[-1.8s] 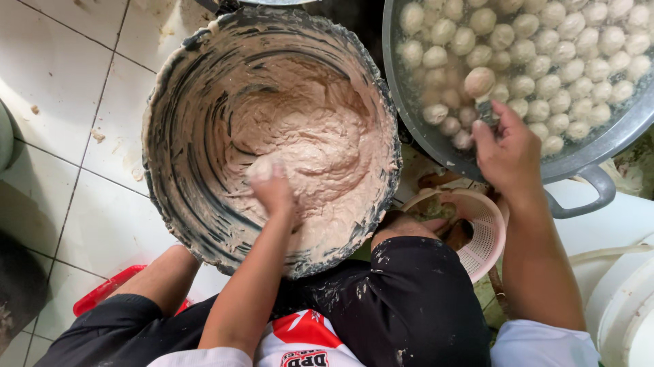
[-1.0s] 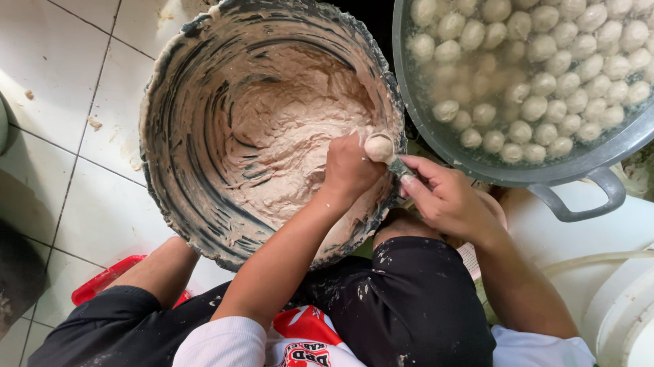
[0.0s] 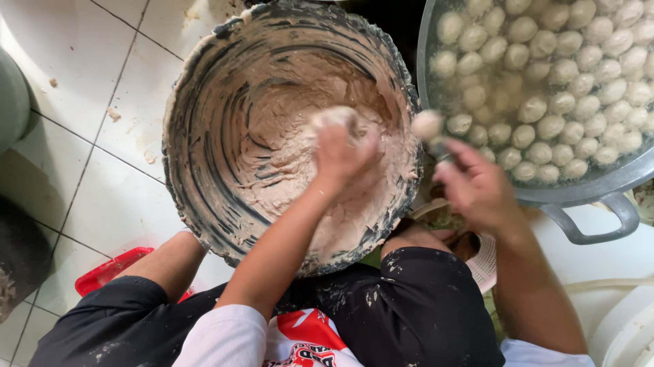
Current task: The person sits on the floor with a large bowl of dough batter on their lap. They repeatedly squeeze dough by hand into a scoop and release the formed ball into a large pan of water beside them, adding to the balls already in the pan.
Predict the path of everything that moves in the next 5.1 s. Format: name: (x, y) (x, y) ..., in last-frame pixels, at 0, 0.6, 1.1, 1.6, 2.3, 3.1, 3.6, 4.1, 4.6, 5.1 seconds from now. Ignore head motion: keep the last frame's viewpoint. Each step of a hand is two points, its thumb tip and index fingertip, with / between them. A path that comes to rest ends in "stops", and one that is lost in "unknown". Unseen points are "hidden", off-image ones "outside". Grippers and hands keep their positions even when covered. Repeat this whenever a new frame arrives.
small metal scoop: (435, 142) (493, 110) (404, 164) (459, 126) (510, 99) (400, 168) (511, 109) (431, 160) (543, 114) (407, 177)
left hand: (372, 126)/(359, 123) (390, 120)/(377, 122) (396, 153)/(387, 139) (397, 142)/(384, 137) (301, 110)/(269, 109) (395, 159)/(385, 153) (392, 150)/(378, 150) (376, 158)/(361, 140) (342, 194)/(328, 188) (401, 172)/(390, 166)
right hand: (446, 168)/(444, 142) (493, 138)/(502, 127) (419, 185)/(411, 162) (465, 152)/(465, 128) (512, 128)/(530, 107) (416, 185)/(409, 164) (499, 141)/(505, 128) (444, 184)/(439, 157) (532, 156)/(550, 134) (428, 201)/(425, 176)

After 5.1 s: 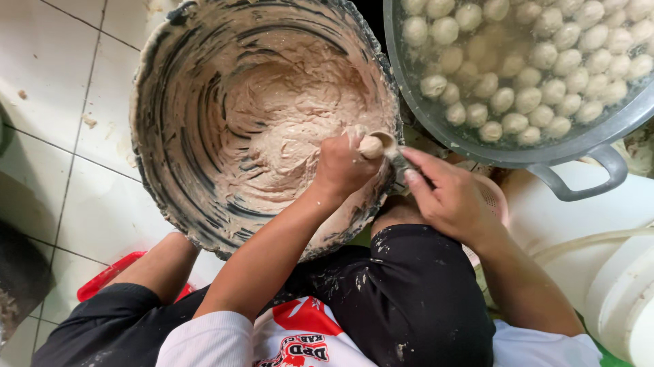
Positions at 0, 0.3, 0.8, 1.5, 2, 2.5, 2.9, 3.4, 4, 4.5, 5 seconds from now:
small metal scoop: (390, 153) (413, 141) (413, 142) (440, 78) (391, 144) (529, 75) (522, 116) (504, 108) (518, 87) (388, 143) (417, 82)
pinkish dough batter: (302, 131) (298, 135) (295, 139) (297, 136) (299, 130) (317, 130) (306, 143) (314, 136) (301, 125) (296, 124) (305, 130)
left hand: (386, 148)/(373, 144) (371, 141)/(350, 139) (384, 142)/(371, 138) (365, 130)/(352, 126) (380, 137)/(377, 127) (275, 27)/(279, 47) (361, 49)/(353, 75) (323, 56)/(304, 59) (336, 193)/(322, 186) (378, 145)/(365, 136) (307, 108)/(284, 104)
right hand: (413, 175)/(408, 149) (425, 166)/(419, 140) (433, 165)/(428, 138) (451, 99)/(459, 74) (405, 159)/(395, 143) (523, 110)/(535, 94) (516, 146)/(529, 126) (498, 134)/(508, 114) (512, 112)/(529, 91) (412, 168)/(403, 141) (422, 110)/(418, 86)

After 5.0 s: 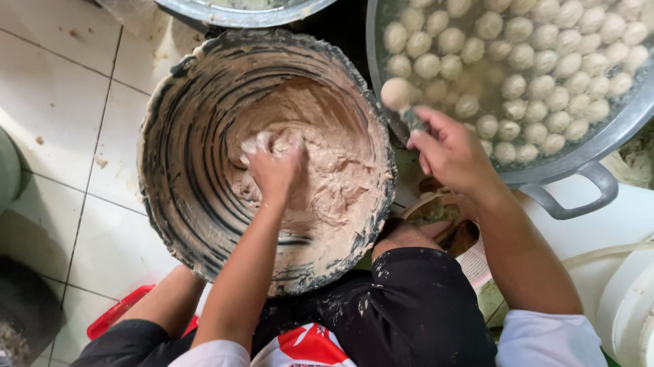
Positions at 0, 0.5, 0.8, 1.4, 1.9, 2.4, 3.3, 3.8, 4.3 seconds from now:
small metal scoop: (407, 110) (418, 115) (380, 162) (411, 140) (437, 130) (467, 125) (483, 109) (402, 164) (421, 139)
left hand: (305, 138)/(283, 135) (371, 147)/(355, 152) (374, 154)/(367, 145) (376, 148)/(360, 151) (344, 131)/(298, 111) (372, 147)/(360, 147) (306, 135)/(273, 126) (379, 164)/(363, 159) (360, 155)/(342, 146)
right hand: (413, 136)/(408, 113) (429, 137)/(429, 128) (398, 179)/(390, 162) (426, 164)/(420, 139) (444, 157)/(444, 133) (471, 150)/(475, 137) (483, 132)/(494, 111) (422, 186)/(418, 167) (434, 161)/(430, 137)

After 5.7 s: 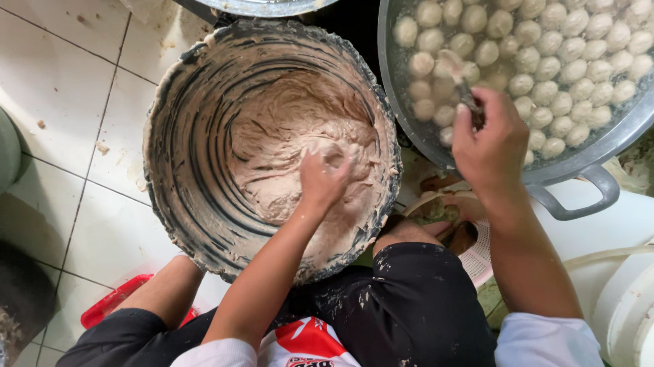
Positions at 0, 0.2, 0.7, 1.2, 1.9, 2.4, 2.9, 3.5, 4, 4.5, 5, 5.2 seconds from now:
small metal scoop: (460, 82) (414, 140) (411, 154) (428, 150) (490, 127) (473, 142) (398, 181) (404, 174) (446, 144) (491, 120) (389, 180) (407, 170)
left hand: (351, 150)/(339, 151) (377, 152)/(368, 146) (365, 154)/(344, 148) (387, 154)/(376, 160) (351, 105)/(309, 98) (371, 155)/(366, 147) (379, 170)/(368, 157) (391, 166)/(382, 163) (293, 150)/(293, 145) (345, 155)/(331, 163) (385, 170)/(376, 168) (372, 161)/(357, 160)
right hand: (459, 106)/(470, 93) (430, 158)/(429, 147) (424, 175)/(418, 150) (439, 171)/(442, 147) (490, 151)/(501, 125) (470, 166)/(472, 160) (409, 200)/(400, 178) (423, 199)/(418, 174) (451, 165)/(453, 144) (489, 142)/(501, 130) (405, 200)/(400, 174) (421, 190)/(414, 166)

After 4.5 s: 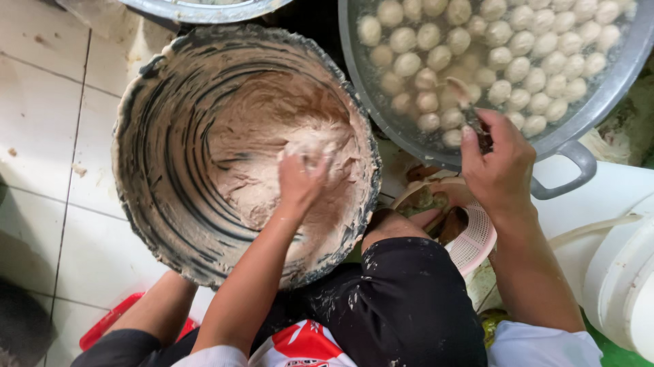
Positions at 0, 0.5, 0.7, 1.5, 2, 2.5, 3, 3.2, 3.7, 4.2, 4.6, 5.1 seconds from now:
small metal scoop: (465, 104) (370, 174) (387, 162) (364, 168) (398, 81) (372, 153) (454, 113) (478, 102) (403, 146) (493, 113) (483, 123) (472, 102)
left hand: (327, 152)/(314, 162) (367, 164)/(357, 163) (354, 156)/(338, 156) (364, 162)/(343, 143) (313, 157)/(294, 153) (368, 154)/(356, 146) (350, 149)/(335, 146) (358, 149)/(347, 142) (324, 148)/(324, 134) (314, 75)/(308, 102) (370, 122)/(352, 124) (251, 108)/(245, 107)
right hand: (465, 126)/(476, 113) (388, 192)/(381, 168) (404, 181)/(395, 157) (381, 185)/(370, 164) (413, 108)/(418, 80) (392, 171)/(390, 150) (461, 142)/(466, 113) (474, 133)/(480, 102) (413, 171)/(406, 142) (486, 141)/(501, 118) (482, 151)/(492, 130) (472, 123)/(485, 111)

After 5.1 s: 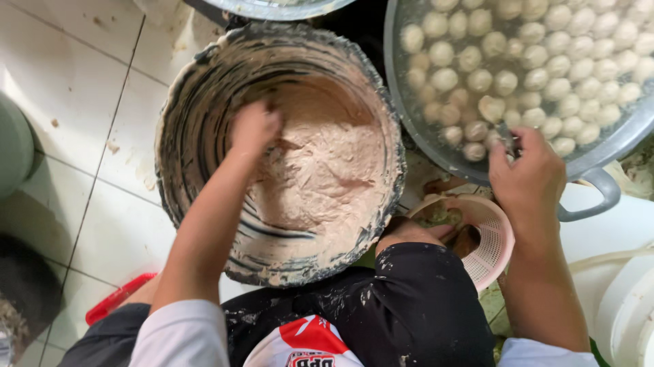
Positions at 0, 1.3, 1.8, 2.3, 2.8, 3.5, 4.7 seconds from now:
small metal scoop: (500, 123) (427, 155) (424, 162) (411, 153) (462, 122) (433, 133) (466, 78)
left hand: (283, 107)/(276, 105) (354, 151)/(330, 140) (384, 165)/(372, 156) (362, 156)/(323, 153) (372, 160)/(359, 162) (367, 159)/(344, 158) (332, 157)/(316, 150)
right hand: (498, 143)/(512, 133) (440, 178)/(434, 156) (441, 182)/(439, 157) (428, 179)/(419, 155) (463, 147)/(468, 133) (442, 159)/(446, 135) (476, 105)/(484, 87)

